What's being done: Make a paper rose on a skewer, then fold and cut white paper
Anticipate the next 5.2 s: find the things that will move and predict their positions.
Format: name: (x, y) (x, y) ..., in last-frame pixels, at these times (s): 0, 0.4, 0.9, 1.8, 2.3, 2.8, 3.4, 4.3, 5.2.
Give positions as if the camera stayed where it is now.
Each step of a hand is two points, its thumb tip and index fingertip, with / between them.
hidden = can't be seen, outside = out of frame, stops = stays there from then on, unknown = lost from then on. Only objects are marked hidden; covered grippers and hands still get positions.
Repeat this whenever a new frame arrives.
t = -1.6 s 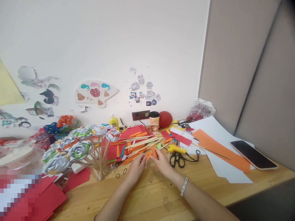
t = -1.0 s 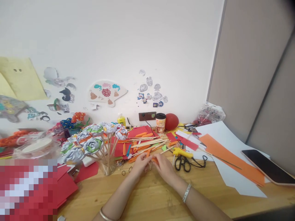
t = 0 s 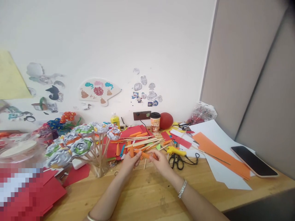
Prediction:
bunch of folded orange paper strips: (135, 153) (138, 156) (140, 157) (141, 157) (140, 156) (136, 154) (136, 154) (139, 157) (141, 161)
left hand: (141, 150)/(139, 157) (147, 155)/(143, 160) (148, 156)/(146, 164) (145, 157)/(146, 156) (146, 155)/(144, 155) (144, 153)/(142, 152) (144, 153)/(140, 155) (148, 154)/(148, 156) (142, 153)/(144, 155)
right hand: (151, 157)/(148, 152) (152, 155)/(148, 150) (152, 160)/(144, 153) (151, 157)/(148, 155) (148, 161)/(145, 159) (151, 158)/(148, 158) (152, 156)/(151, 157) (149, 156)/(149, 158) (153, 151)/(152, 151)

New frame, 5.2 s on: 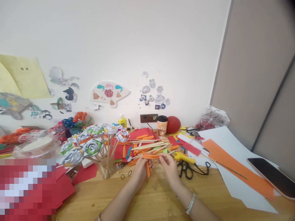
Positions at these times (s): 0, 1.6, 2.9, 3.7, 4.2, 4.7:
bunch of folded orange paper strips: (148, 166) (150, 166) (151, 166) (132, 159) (130, 158) (134, 153)
left hand: (150, 157)/(151, 159) (148, 154)/(153, 158) (153, 159)/(157, 163) (130, 149)/(133, 158) (128, 147)/(131, 157) (138, 150)/(138, 152)
right hand: (161, 156)/(159, 156) (153, 167)/(151, 169) (152, 167)/(149, 162) (147, 159)/(144, 158) (139, 162)/(139, 163) (140, 153)/(139, 155)

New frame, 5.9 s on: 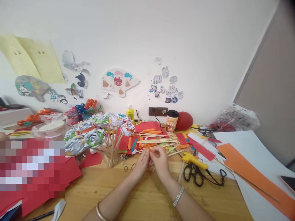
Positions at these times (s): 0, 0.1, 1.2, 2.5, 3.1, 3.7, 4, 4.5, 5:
bunch of folded orange paper strips: (150, 153) (150, 154) (137, 150) (143, 157) (143, 163) (144, 160) (145, 164) (144, 163) (144, 156)
left hand: (149, 150)/(152, 154) (149, 149)/(150, 155) (144, 147)/(145, 153) (145, 149)/(147, 155) (146, 151)/(150, 152) (144, 149)/(148, 153) (148, 152)/(150, 161) (147, 151)/(150, 158) (145, 149)/(146, 158)
right hand: (151, 151)/(151, 150) (152, 151)/(152, 150) (153, 154)/(149, 154) (148, 151)/(148, 154) (147, 155)/(147, 151) (148, 152)/(150, 152) (148, 153)/(151, 153) (147, 155)/(144, 150) (155, 154)/(152, 151)

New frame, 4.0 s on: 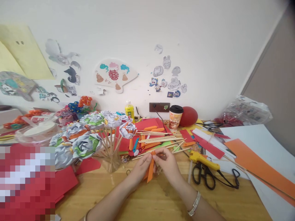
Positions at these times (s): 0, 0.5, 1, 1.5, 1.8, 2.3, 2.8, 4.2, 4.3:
bunch of folded orange paper strips: (150, 168) (149, 167) (148, 158) (143, 154) (144, 155) (145, 157) (150, 161) (148, 170) (147, 176)
left hand: (153, 154)/(155, 164) (151, 154)/(154, 161) (149, 151)/(150, 160) (151, 152)/(147, 157) (153, 153)/(150, 157) (147, 150)/(151, 157) (150, 154)/(153, 154) (158, 165)/(156, 174) (157, 171)/(158, 179)
right hand: (153, 155)/(156, 155) (151, 158)/(147, 152) (160, 155)/(156, 151) (155, 157)/(154, 157) (153, 154)/(152, 153) (151, 157)/(150, 155) (151, 157)/(154, 158) (153, 159)/(148, 160) (153, 161)/(147, 165)

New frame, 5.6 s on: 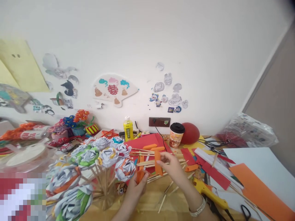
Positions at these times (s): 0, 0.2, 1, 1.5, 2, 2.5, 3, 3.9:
bunch of folded orange paper strips: (150, 161) (150, 155) (160, 149) (161, 152) (161, 150) (159, 150) (166, 150) (164, 148)
right hand: (157, 161)/(157, 158) (159, 154)/(159, 152) (166, 147)/(168, 149) (168, 147)/(168, 143) (167, 146)/(168, 141) (168, 153)/(164, 140) (175, 140)/(171, 145) (171, 145)/(169, 142)

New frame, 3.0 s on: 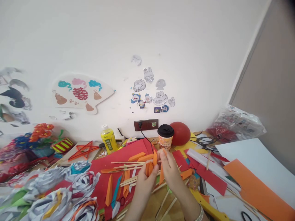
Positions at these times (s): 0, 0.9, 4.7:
bunch of folded orange paper strips: (151, 166) (149, 165) (138, 165)
right hand: (161, 152)/(158, 159) (157, 160)/(154, 155) (142, 177)/(137, 170)

